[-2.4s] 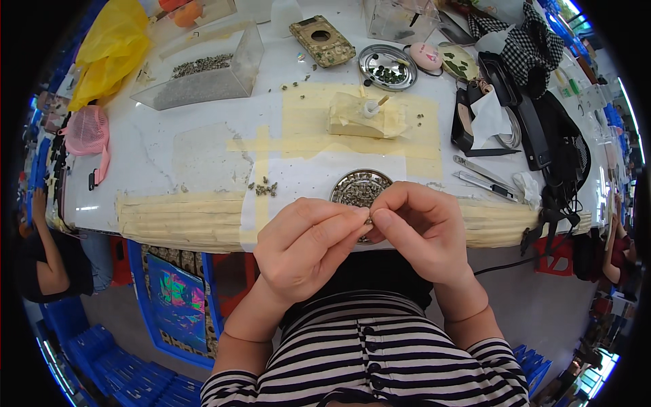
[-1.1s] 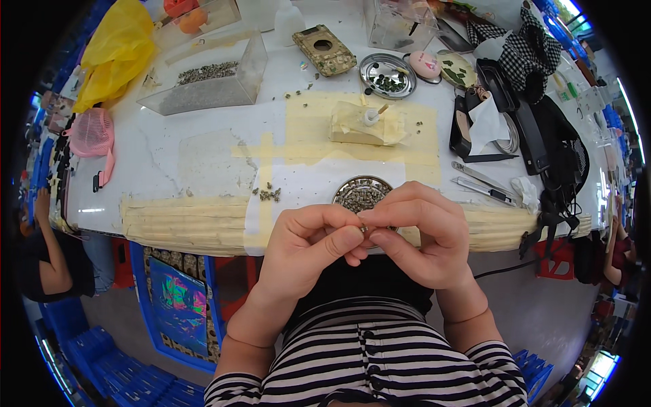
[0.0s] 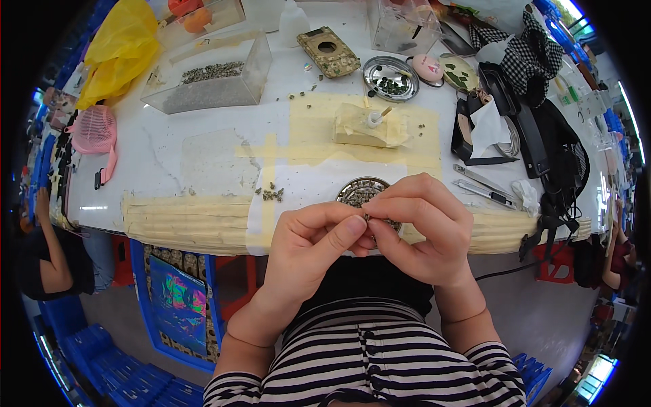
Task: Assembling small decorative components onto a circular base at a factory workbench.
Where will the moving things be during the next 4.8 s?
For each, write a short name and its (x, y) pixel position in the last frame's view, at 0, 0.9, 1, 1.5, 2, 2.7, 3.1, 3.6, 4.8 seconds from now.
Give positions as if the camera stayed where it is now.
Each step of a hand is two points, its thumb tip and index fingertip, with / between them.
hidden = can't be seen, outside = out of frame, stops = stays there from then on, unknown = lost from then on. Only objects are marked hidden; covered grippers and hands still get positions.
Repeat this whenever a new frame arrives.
left hand: (351, 223)/(370, 219) (354, 229)/(354, 212) (353, 230)/(353, 213) (355, 231)/(354, 214) (352, 227)/(352, 210) (355, 231)/(360, 213) (352, 226)/(357, 213) (351, 227)/(357, 217) (355, 233)/(359, 223)
right hand: (373, 221)/(375, 207) (370, 217)/(370, 203) (371, 216)/(370, 202) (368, 218)/(369, 203) (368, 221)/(365, 201) (374, 219)/(378, 209) (372, 225)/(376, 216) (373, 228)/(377, 216) (372, 226)/(375, 224)

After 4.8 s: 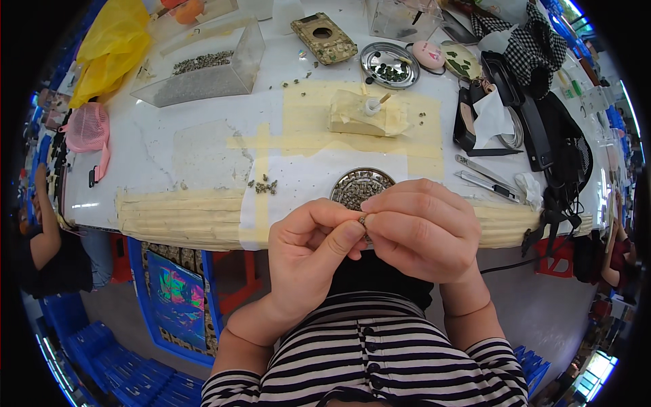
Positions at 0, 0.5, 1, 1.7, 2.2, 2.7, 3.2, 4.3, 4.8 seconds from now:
left hand: (352, 227)/(356, 217) (355, 237)/(360, 220) (358, 242)/(360, 229) (357, 224)/(351, 210) (360, 226)/(358, 206) (352, 226)/(349, 206) (354, 228)/(352, 209) (352, 224)/(349, 209) (350, 223)/(359, 213)
right hand: (370, 220)/(374, 218) (371, 222)/(375, 218) (371, 229)/(377, 227) (370, 217)/(367, 205) (370, 213)/(375, 202) (366, 215)/(367, 204) (368, 216)/(371, 204) (367, 222)/(369, 205) (367, 224)/(373, 211)

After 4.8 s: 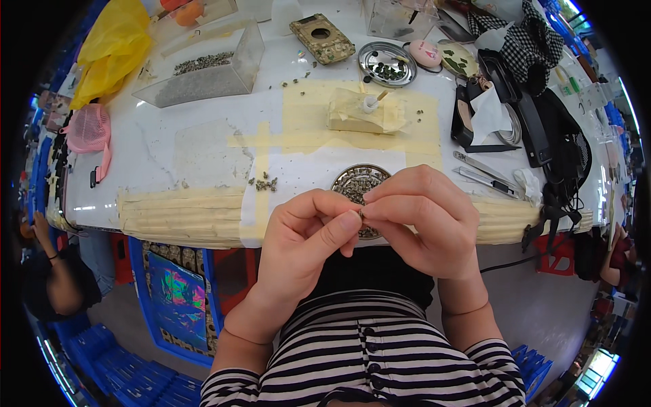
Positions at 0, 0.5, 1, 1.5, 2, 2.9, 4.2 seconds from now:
left hand: (350, 218)/(358, 209) (352, 223)/(358, 219) (351, 222)/(356, 228) (355, 227)/(360, 208) (355, 229)/(352, 212) (354, 223)/(351, 213) (353, 219)/(351, 207)
right hand: (367, 219)/(372, 205) (372, 223)/(382, 214) (372, 222)/(379, 221) (372, 217)/(380, 209) (365, 216)/(370, 209) (365, 214)/(367, 202) (373, 212)/(375, 204)

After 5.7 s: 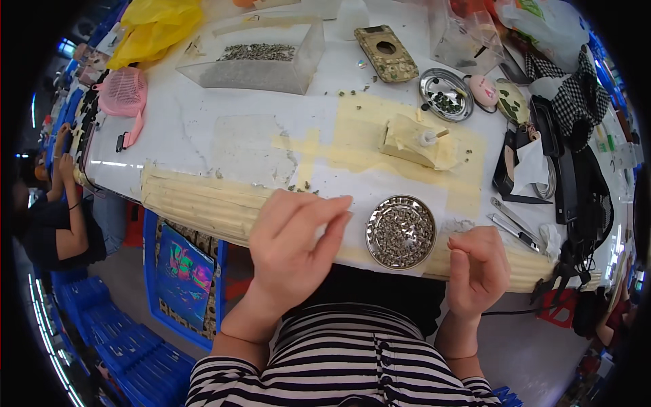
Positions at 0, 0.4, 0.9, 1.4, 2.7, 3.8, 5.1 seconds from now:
small metal ornament piece: (292, 187) (293, 187) (336, 221) (398, 242) (404, 195) stops
left hand: (335, 216)/(343, 202) (280, 193)/(283, 182) (326, 222)/(323, 210) (389, 248)/(394, 229) (387, 198)/(394, 186) (389, 199)/(393, 177) (388, 199)/(390, 181)
right hand: (447, 247)/(454, 241) (447, 242)/(452, 236) (416, 255)/(419, 247) (398, 240)/(401, 241) (468, 172)/(472, 162) (409, 190)/(409, 187) (413, 197)/(419, 181)

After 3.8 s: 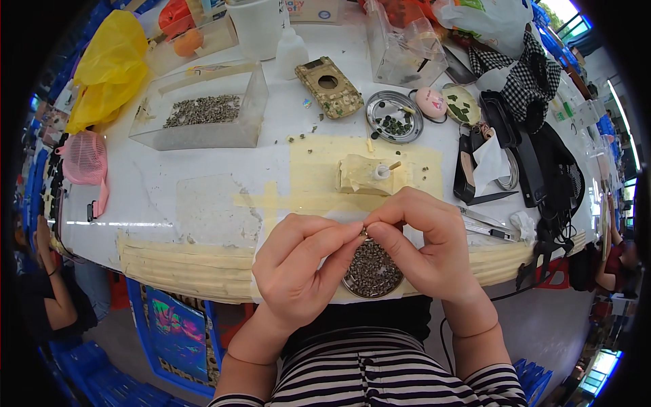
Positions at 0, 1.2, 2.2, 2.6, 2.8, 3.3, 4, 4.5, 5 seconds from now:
thin wooden glue applicator stick: (393, 167) (393, 167) (412, 187) (407, 201) (395, 211) (389, 212) (387, 212) (387, 211) (408, 169)
right hand: (372, 228)/(371, 224) (377, 232)/(379, 220) (423, 180)/(431, 178) (423, 188)/(422, 189) (420, 195)/(413, 198) (412, 197)/(409, 198) (410, 197)/(406, 199) (408, 197)/(406, 198) (416, 166)/(426, 165)

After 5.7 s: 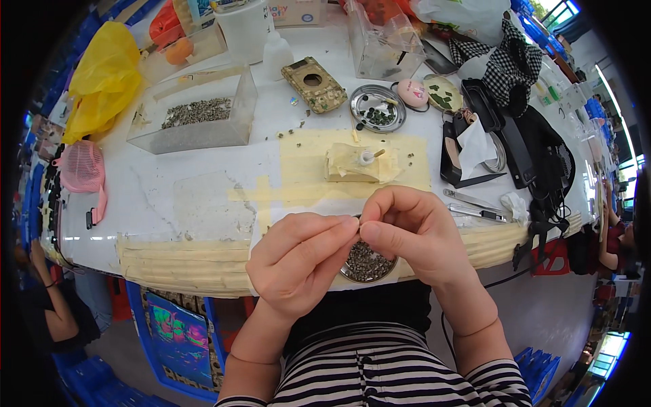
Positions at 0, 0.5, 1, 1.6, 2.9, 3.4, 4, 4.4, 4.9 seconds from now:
small metal ornament piece: (359, 226) (359, 232) (350, 216) (346, 218) (355, 225) (361, 228) (350, 217) (362, 228) (357, 223)
left hand: (350, 238)/(352, 222) (350, 239)/(354, 227) (345, 227)/(342, 215) (343, 229)/(342, 214) (340, 233)/(344, 222) (352, 242)/(355, 224) (344, 230)/(341, 215) (345, 237)/(350, 229) (348, 238)/(350, 226)
right hand: (366, 230)/(355, 225) (364, 230)/(359, 228) (359, 236)/(353, 213) (353, 242)/(352, 216) (356, 237)/(354, 216) (362, 232)/(350, 228) (356, 236)/(353, 214) (366, 237)/(359, 219) (361, 232)/(360, 217)

